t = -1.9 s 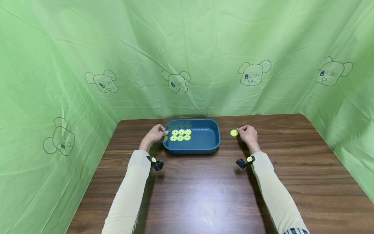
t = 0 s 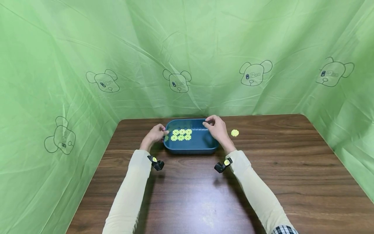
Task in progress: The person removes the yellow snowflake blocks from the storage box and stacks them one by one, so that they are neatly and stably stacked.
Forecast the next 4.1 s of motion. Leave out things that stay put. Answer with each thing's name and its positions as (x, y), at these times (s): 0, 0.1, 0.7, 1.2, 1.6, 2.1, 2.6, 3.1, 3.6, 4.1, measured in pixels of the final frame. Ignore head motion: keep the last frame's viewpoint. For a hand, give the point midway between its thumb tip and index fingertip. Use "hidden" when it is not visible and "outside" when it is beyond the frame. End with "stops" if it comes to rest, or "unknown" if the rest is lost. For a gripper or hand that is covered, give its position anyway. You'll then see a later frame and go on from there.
right hand: (204, 122) (202, 123) (193, 130) (189, 133) (187, 136) (187, 137) (189, 140) (186, 140) (190, 138) (191, 131)

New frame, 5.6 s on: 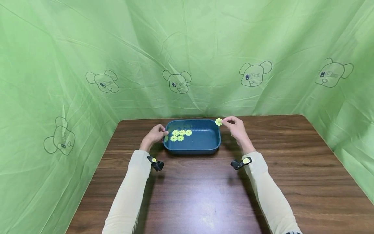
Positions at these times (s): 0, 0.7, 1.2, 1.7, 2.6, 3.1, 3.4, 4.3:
yellow snowflake block: (219, 122) (230, 126) (234, 128) (235, 132) stops
right hand: (222, 121) (234, 125) (238, 128) (240, 132) (239, 126) (228, 122) (221, 120) (199, 126)

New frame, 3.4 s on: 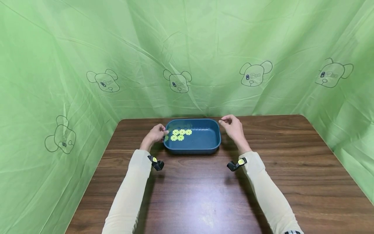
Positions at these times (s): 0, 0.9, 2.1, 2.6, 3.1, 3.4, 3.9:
yellow snowflake block: (189, 132) (189, 132) (189, 132) (189, 135) (192, 138) (192, 136) (196, 130)
right hand: (221, 120) (199, 125) (188, 130) (188, 135) (193, 138) (193, 134) (198, 128)

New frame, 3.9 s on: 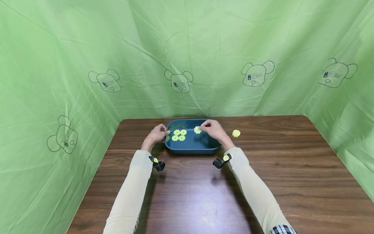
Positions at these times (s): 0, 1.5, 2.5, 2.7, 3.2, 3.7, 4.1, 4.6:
yellow snowflake block: (198, 130) (228, 124) (237, 131) stops
right hand: (199, 128) (231, 123) (241, 131) (241, 131) (242, 129) (241, 124) (233, 123) (220, 120)

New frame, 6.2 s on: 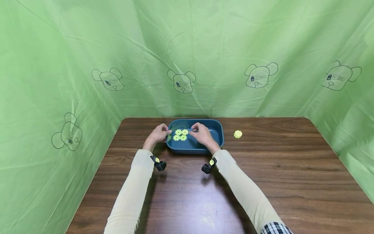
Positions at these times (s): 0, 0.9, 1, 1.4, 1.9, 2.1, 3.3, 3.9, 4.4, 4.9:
yellow snowflake block: (183, 138) (183, 138) (183, 137) (187, 139) (190, 138) (191, 136) (209, 126) (227, 125) (239, 129) (239, 132)
right hand: (190, 131) (182, 138) (182, 138) (186, 140) (191, 137) (192, 134) (212, 124) (231, 123) (242, 128) (243, 131)

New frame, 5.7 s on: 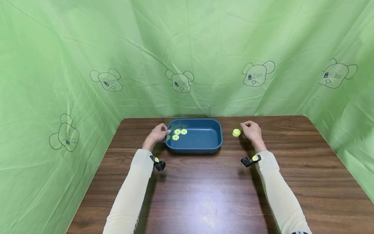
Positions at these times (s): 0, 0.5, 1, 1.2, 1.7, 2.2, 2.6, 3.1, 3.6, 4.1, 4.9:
yellow snowflake block: (175, 137) (175, 137) (175, 137) (175, 137) (175, 137) (175, 137) (175, 137) (174, 137) (174, 141) (176, 140) (186, 135)
right hand: (242, 125) (232, 120) (216, 119) (210, 120) (195, 126) (186, 131) (181, 133) (175, 136) (175, 142) (177, 139) (187, 133)

